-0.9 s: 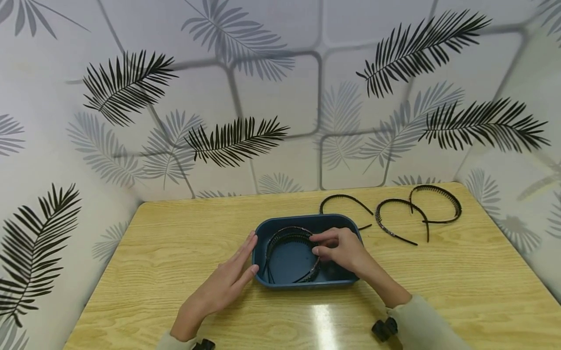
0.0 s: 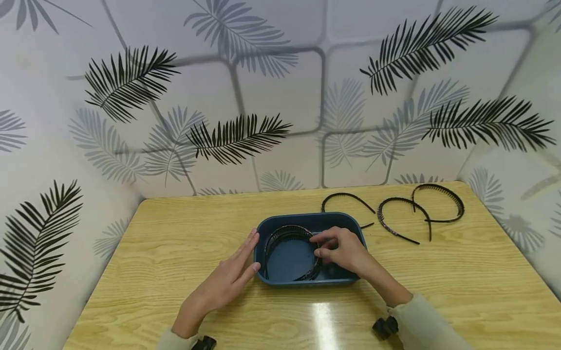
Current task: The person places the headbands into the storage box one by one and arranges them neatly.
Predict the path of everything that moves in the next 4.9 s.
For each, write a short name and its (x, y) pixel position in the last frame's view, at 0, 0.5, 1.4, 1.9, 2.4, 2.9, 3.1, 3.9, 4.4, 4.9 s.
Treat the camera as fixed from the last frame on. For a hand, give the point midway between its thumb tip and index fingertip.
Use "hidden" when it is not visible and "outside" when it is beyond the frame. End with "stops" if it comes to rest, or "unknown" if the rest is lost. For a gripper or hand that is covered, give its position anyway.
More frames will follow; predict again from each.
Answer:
right hand: (312, 242) (315, 237) (345, 214) (376, 207) (405, 196) (426, 193) (434, 191) (448, 195) (442, 202) (443, 205)

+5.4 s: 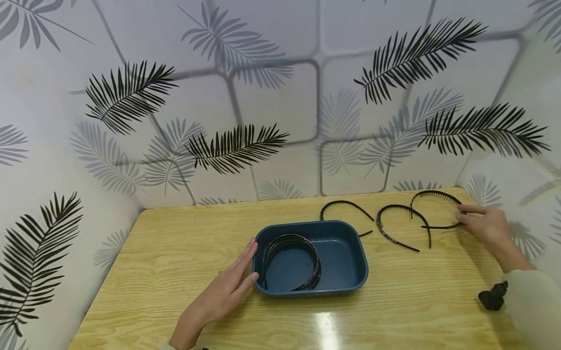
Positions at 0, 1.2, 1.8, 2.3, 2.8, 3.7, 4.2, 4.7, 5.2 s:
black comb-toothed headband: (446, 195) (441, 186) (431, 183) (420, 181) (409, 178) (382, 177) (367, 176) (349, 180) (330, 188)
right hand: (444, 207) (439, 203) (432, 201) (422, 198) (410, 197) (388, 196) (375, 196) (359, 198) (345, 206)

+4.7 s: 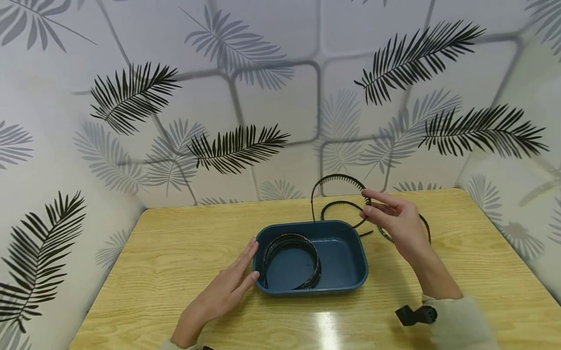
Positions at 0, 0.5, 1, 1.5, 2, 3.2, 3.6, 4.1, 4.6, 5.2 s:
black comb-toothed headband: (348, 178) (331, 186) (317, 198) (304, 211) (296, 222) (293, 232) stops
right hand: (359, 198) (345, 205) (333, 215) (321, 226) (313, 235) (310, 244) (310, 243) (310, 245) (311, 242) (320, 231)

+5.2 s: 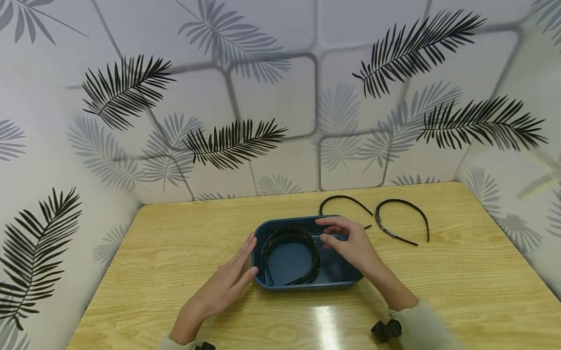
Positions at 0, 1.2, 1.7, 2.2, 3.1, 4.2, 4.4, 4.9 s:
black patterned headband: (389, 200) (389, 200) (389, 200) (389, 200) (388, 201) (396, 208) (397, 209) (392, 206)
right hand: (318, 226) (387, 190) (400, 190) (402, 197) (401, 205) (407, 206) stops

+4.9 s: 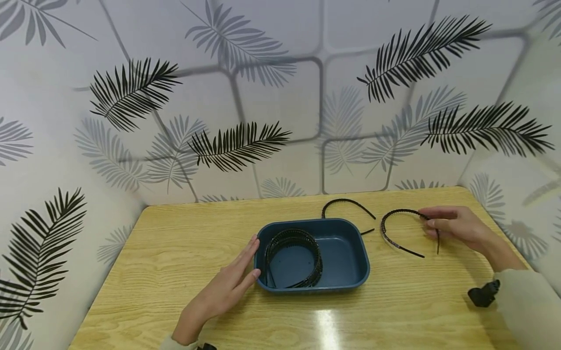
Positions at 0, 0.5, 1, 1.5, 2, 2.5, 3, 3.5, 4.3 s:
black patterned headband: (396, 210) (394, 197) (389, 190) (382, 188) (372, 188) (364, 188) (354, 189) (341, 190) (318, 199)
right hand: (412, 214) (413, 204) (409, 201) (402, 199) (392, 199) (384, 200) (375, 200) (363, 201) (341, 210)

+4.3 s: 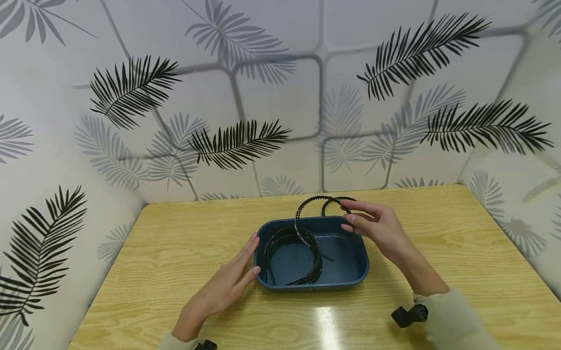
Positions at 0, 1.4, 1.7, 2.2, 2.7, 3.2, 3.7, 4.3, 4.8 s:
black patterned headband: (317, 197) (288, 222) (287, 222) (287, 223) (290, 226) stops
right hand: (341, 208) (307, 227) (305, 229) (305, 230) (308, 230) (312, 228) (326, 217) (352, 195) (355, 191)

